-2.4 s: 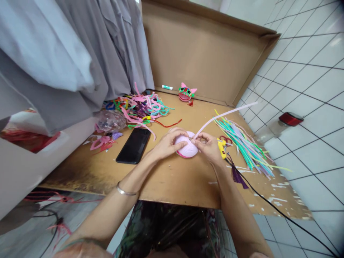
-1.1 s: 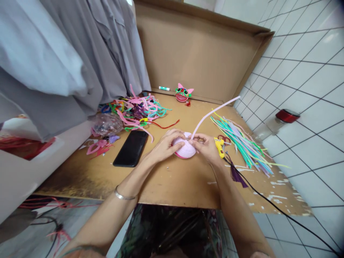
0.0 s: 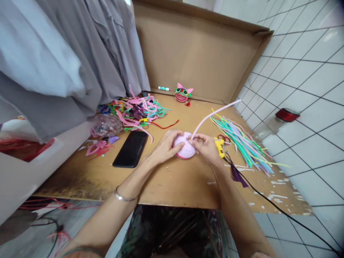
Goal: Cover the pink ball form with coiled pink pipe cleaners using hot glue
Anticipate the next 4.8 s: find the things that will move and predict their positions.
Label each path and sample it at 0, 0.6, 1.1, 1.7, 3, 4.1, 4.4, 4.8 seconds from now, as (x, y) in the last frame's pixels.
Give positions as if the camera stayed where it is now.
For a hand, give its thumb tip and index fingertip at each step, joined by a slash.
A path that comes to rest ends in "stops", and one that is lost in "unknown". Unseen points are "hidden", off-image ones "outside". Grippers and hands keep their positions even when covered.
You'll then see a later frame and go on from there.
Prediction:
long pale pink pipe cleaner: (214, 113) (215, 113) (220, 116) (218, 116) (224, 120) (223, 120) (229, 137) (228, 129)
yellow hot glue gun: (219, 145) (219, 145) (219, 145) (219, 145) (213, 139) (208, 129) stops
left hand: (183, 144)/(184, 137) (184, 143)/(186, 139) (190, 150)/(187, 140) (188, 146)/(186, 140) (184, 144)/(182, 138) (186, 145)/(184, 138) stops
right hand: (186, 141)/(188, 140) (187, 140)/(188, 140) (187, 141)/(188, 139) (187, 140)/(187, 139) (212, 143)/(220, 143) (206, 134)/(212, 128) stops

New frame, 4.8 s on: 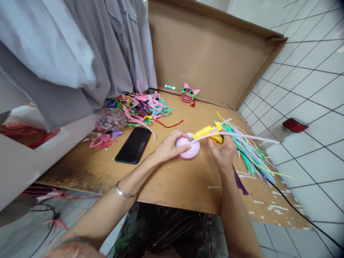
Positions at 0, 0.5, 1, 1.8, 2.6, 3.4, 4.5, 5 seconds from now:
long pale pink pipe cleaner: (235, 135) (237, 139) (241, 144) (242, 143) (241, 143) (236, 143) (243, 165) (240, 136)
yellow hot glue gun: (210, 132) (211, 132) (213, 133) (215, 131) (214, 133) (217, 132) (222, 145) (222, 145)
right hand: (210, 138)/(215, 132) (211, 139)/(214, 133) (214, 141)/(217, 132) (216, 139)/(221, 131) (216, 141)/(219, 132) (216, 139)/(220, 133) (194, 143)/(195, 139) (196, 142)/(195, 144)

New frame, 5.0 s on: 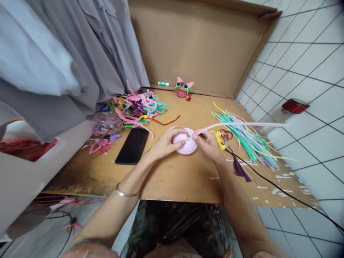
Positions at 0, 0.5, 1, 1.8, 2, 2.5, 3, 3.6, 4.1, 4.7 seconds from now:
long pale pink pipe cleaner: (236, 124) (240, 114) (226, 105) (225, 101) (227, 102) (227, 102) (223, 101) (223, 101) (224, 102) (224, 104)
left hand: (185, 142)/(187, 135) (184, 141)/(187, 135) (183, 140)/(187, 134) (183, 143)/(188, 134) (184, 142)/(190, 134) (185, 141)/(190, 134) (185, 141)/(190, 134) (186, 140)/(190, 134) (186, 133)/(189, 134) (186, 135)/(188, 133)

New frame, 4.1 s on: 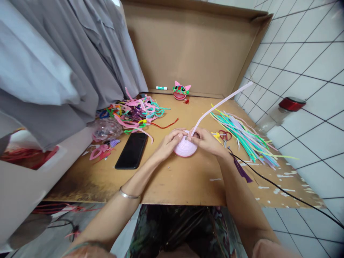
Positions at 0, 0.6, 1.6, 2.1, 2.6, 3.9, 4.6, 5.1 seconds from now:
long pale pink pipe cleaner: (219, 103) (220, 105) (223, 105) (225, 109) (226, 112) (222, 108) stops
left hand: (183, 136)/(187, 137) (184, 137)/(186, 136) (183, 138)/(182, 135) (182, 138)/(183, 134) (184, 145)/(186, 134) stops

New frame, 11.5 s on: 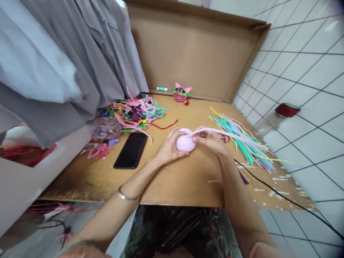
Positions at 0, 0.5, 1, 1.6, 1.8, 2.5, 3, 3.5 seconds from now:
pink ball form wrapped in pipe cleaners: (185, 141) (179, 136) (177, 133) (182, 138) (182, 139) (184, 142) stops
long pale pink pipe cleaner: (228, 134) (193, 96) (181, 88) (202, 99) (190, 93) (202, 97) (201, 96) (199, 96)
yellow hot glue gun: (221, 143) (206, 138) (210, 137) (206, 122) (204, 122) stops
left hand: (189, 154)/(185, 135) (184, 144)/(175, 128) (180, 142)/(172, 126) (184, 147)/(178, 130) (184, 149)/(179, 130) (185, 152)/(181, 132) stops
right hand: (191, 139)/(193, 136) (209, 133)/(214, 134) (209, 140)/(216, 138) (205, 129)/(208, 127) (204, 129)/(207, 127) stops

